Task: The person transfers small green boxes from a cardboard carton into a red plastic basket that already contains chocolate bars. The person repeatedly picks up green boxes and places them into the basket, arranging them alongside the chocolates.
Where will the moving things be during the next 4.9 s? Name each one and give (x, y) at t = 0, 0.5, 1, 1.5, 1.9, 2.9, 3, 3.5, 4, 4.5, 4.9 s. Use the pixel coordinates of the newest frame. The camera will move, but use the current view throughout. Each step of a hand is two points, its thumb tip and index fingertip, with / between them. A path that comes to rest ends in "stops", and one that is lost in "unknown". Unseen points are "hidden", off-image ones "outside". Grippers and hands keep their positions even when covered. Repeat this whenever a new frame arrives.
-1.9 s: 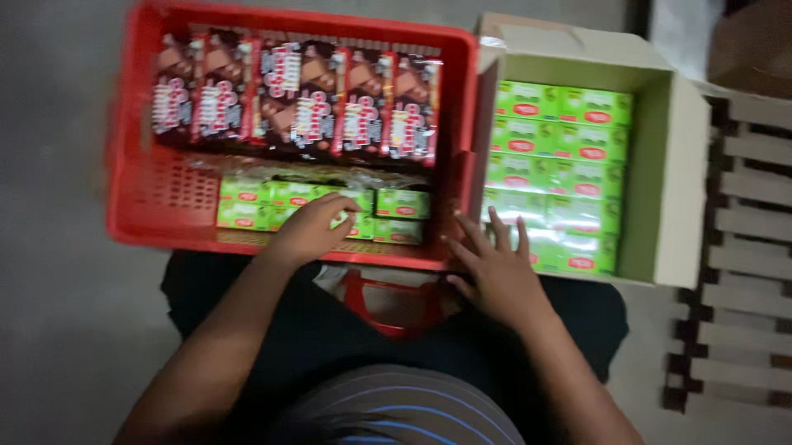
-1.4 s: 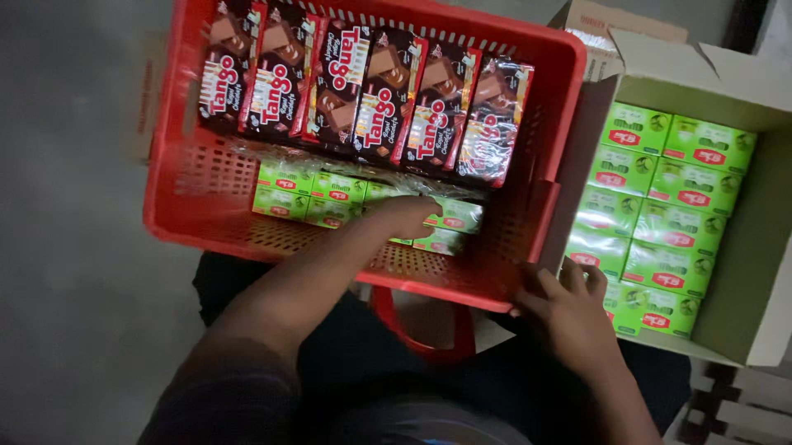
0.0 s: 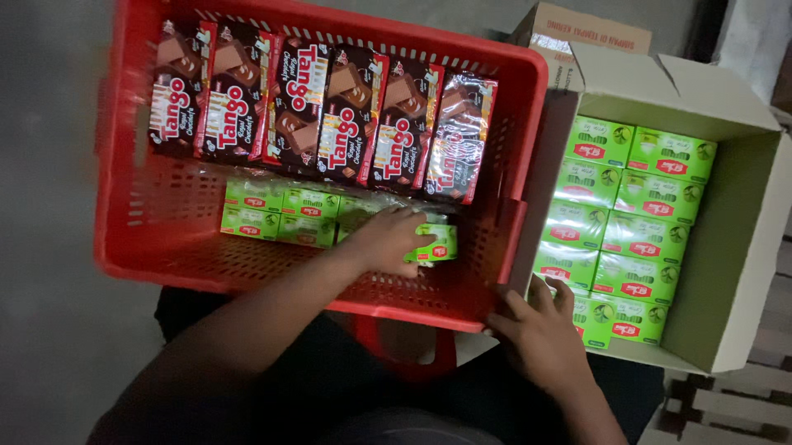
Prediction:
small green tea box: (427, 242) (428, 278) (566, 416) (683, 359) (653, 345) (663, 345) stops
left hand: (414, 280)/(435, 245) (401, 323)/(410, 303) outside (515, 370)/(558, 348) (510, 369)/(549, 345) (512, 378)/(555, 349) (514, 379)/(555, 351) (400, 295)/(415, 272) (362, 271)/(374, 253) (410, 241)/(419, 233) (386, 244)/(427, 236)
right hand: (495, 341)/(490, 328) (493, 351)/(491, 331) outside/(590, 405) (718, 415)/(729, 379) (644, 393)/(682, 346) (613, 358)/(625, 324) (609, 359)/(623, 327) (588, 355)/(612, 318) (467, 324)/(462, 287) (465, 317)/(468, 301) (467, 319)/(468, 301)

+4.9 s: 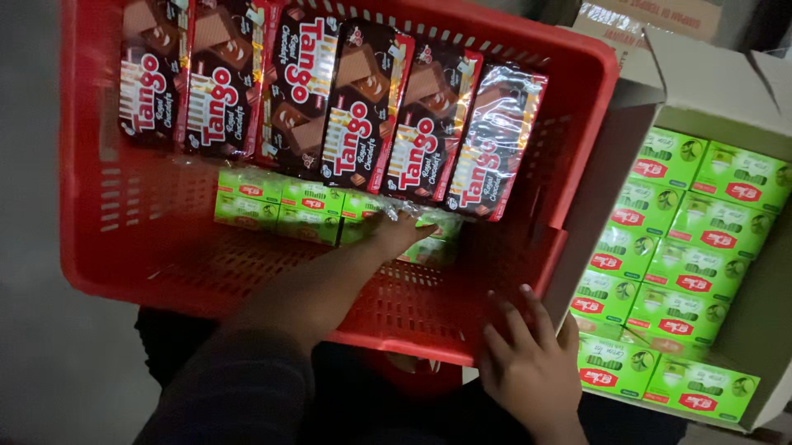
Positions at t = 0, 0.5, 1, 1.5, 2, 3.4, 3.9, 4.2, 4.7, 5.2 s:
small green tea box: (436, 225) (436, 225) (436, 225) (436, 227) (434, 225) (499, 440) (708, 411) (728, 354) (615, 309) (613, 314)
left hand: (394, 240)/(439, 233) (430, 233)/(432, 219) (427, 221)/(423, 210) (440, 229)/(422, 216) (442, 225)/(429, 217) outside (535, 434)/(572, 384) (521, 419)/(574, 376) (523, 411)/(575, 378) (530, 422)/(575, 364)
right hand: (485, 353)/(487, 334) (485, 358)/(491, 346) (598, 356)/(607, 333) (602, 343)/(595, 332) (596, 343)/(590, 332) outside outside outside (661, 383)/(680, 336) (626, 395)/(665, 333)

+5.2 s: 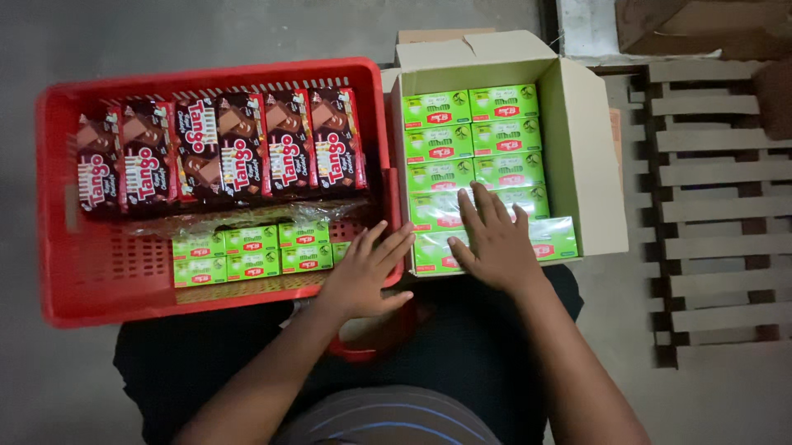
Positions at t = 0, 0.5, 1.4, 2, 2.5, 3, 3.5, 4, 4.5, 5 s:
small green tea box: (343, 252) (343, 252) (343, 252) (343, 252) (356, 257) (355, 250) (331, 236) (387, 290) (557, 210) (526, 204)
left hand: (412, 303)/(415, 241) (453, 269)/(458, 233) (395, 265)/(400, 254) (321, 269)/(328, 259) (348, 270)/(366, 263) (345, 264)/(358, 255) (319, 276)/(328, 232) (375, 338)/(380, 332) (448, 291)/(455, 246) (441, 284)/(452, 251)
right hand: (450, 245)/(461, 199) (501, 247)/(539, 216) (499, 254)/(528, 216) (403, 273)/(386, 242) (398, 261)/(388, 239) (398, 260)/(385, 239) (405, 273)/(396, 237) (405, 326)/(387, 276) (566, 248)/(575, 211) (531, 234)/(525, 201)

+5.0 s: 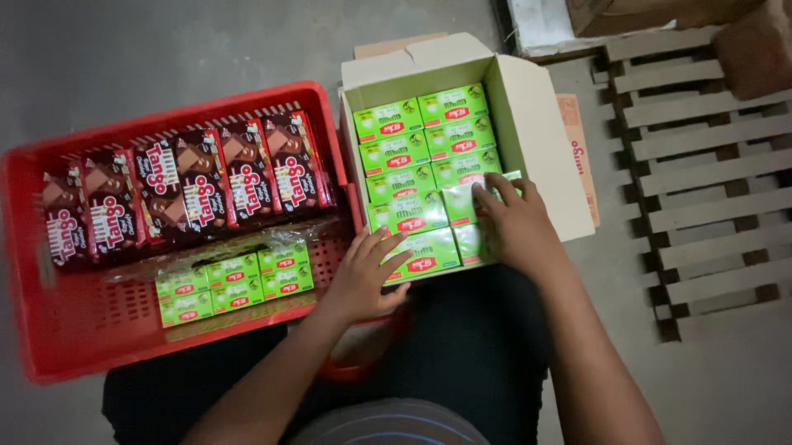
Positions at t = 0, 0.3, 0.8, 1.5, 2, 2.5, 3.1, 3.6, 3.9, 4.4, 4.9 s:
small green tea box: (287, 282) (287, 282) (287, 282) (287, 282) (287, 282) (287, 282) (296, 286) (282, 280) (295, 280) (300, 280) (299, 271)
left hand: (409, 290)/(414, 256) (410, 291)/(412, 252) (409, 290)/(415, 253) (273, 304)/(275, 299) (244, 308)/(251, 295) (314, 282)/(320, 283) (299, 302)/(317, 295) (297, 267)/(304, 253) (297, 290)/(315, 281) (287, 305)/(321, 282) (294, 303)/(323, 259)
right hand: (489, 228)/(477, 197) (458, 240)/(469, 196) (449, 244)/(468, 201) (414, 300)/(395, 293) (350, 315)/(336, 302) (341, 308)/(322, 296) (339, 301)/(314, 289) (332, 305)/(318, 295) (328, 304)/(317, 296) (331, 301)/(317, 292) (324, 305)/(313, 294)

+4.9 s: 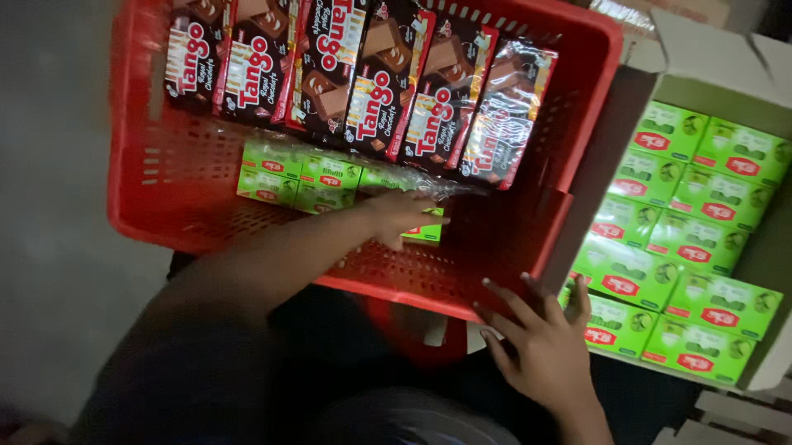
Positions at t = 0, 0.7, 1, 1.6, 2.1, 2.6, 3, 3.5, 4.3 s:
small green tea box: (416, 224) (485, 349) (621, 382) (661, 237) (645, 231) stops
left hand: (396, 254)/(449, 225) (453, 398)/(480, 400) (522, 388)/(564, 381) (568, 363)/(602, 297) (567, 370)/(604, 292) (569, 366)/(605, 296) (565, 363)/(601, 294) (565, 370)/(595, 304) (360, 252)/(373, 232)
right hand: (486, 334)/(476, 312) (497, 391)/(513, 331) outside (689, 307)/(752, 259) (654, 292)/(694, 233) (699, 317)/(761, 287) (687, 321)/(754, 297) (663, 333)/(696, 283) (515, 361)/(534, 314)

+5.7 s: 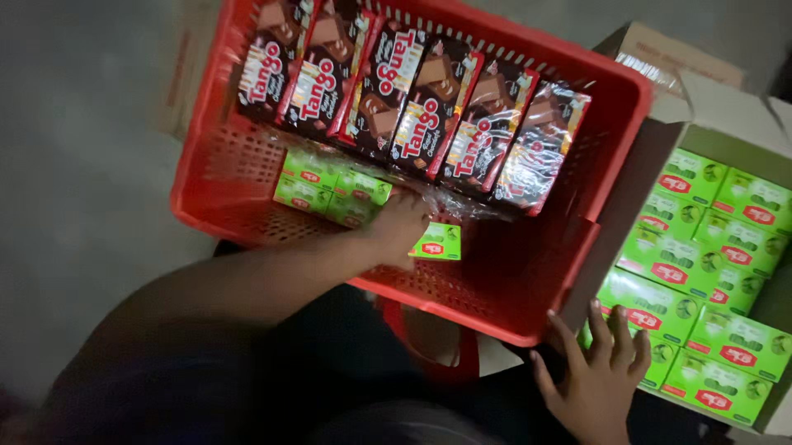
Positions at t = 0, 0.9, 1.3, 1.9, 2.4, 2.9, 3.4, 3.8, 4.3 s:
small green tea box: (431, 241) (587, 409) outside (756, 286) (770, 299) (765, 293) stops
left hand: (410, 275)/(421, 226) outside (590, 400)/(643, 369) (575, 382)/(623, 360) (580, 382)/(631, 356) (579, 381)/(632, 355) (579, 383)/(634, 359) (565, 366)/(575, 337) (391, 259)/(391, 247)
right hand: (525, 344)/(549, 301) outside/(645, 417) outside (737, 367)/outside (742, 341)/(788, 305) (742, 340)/(774, 303) (733, 347)/(760, 305) (642, 396)/(664, 374) (462, 344)/(463, 299)

